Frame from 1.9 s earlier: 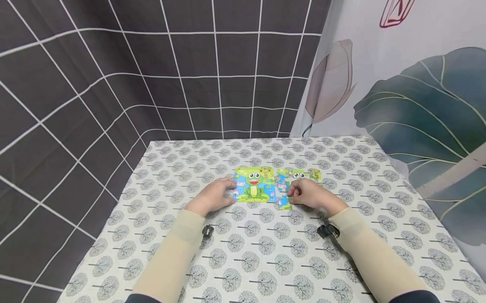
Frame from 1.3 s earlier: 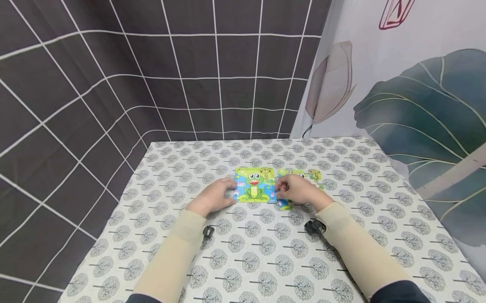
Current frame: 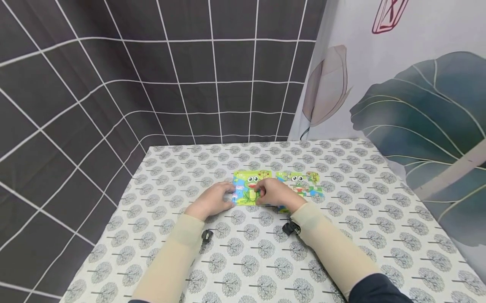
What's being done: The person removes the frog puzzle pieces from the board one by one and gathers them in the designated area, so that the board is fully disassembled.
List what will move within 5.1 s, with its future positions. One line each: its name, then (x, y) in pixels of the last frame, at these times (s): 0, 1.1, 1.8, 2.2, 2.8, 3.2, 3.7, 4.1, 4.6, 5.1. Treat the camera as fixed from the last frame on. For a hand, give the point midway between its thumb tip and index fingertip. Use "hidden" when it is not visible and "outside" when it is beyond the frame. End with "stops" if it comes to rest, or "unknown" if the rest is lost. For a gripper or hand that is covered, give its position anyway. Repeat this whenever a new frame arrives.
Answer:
green frog belly puzzle piece: (251, 199) (252, 199) (252, 198) (252, 196) (253, 196) (253, 195) (255, 195) (260, 195) (276, 197) (288, 199)
right hand: (258, 199) (258, 199) (258, 199) (261, 198) (262, 195) (262, 195) (263, 193) (270, 195) (285, 198) (297, 200)

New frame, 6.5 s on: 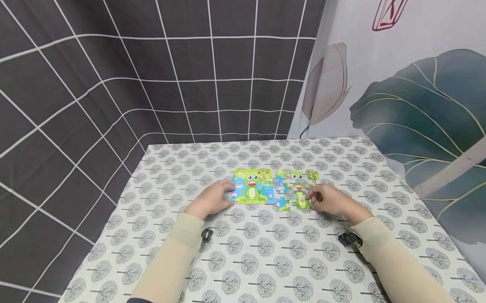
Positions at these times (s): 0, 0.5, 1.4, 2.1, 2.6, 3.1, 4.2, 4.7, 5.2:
right hand: (313, 205) (313, 205) (303, 197) (277, 191) (269, 195) (270, 197) (271, 197) stops

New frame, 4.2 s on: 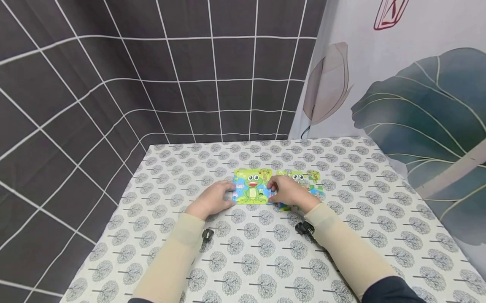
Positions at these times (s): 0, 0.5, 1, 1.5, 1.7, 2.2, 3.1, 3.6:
blue and green corner puzzle piece: (265, 196) (265, 195) (265, 195) (265, 193) (266, 192) (279, 192) (317, 198) (324, 206)
right hand: (272, 197) (272, 196) (272, 193) (273, 191) (274, 190) (287, 189) (326, 197) (334, 203)

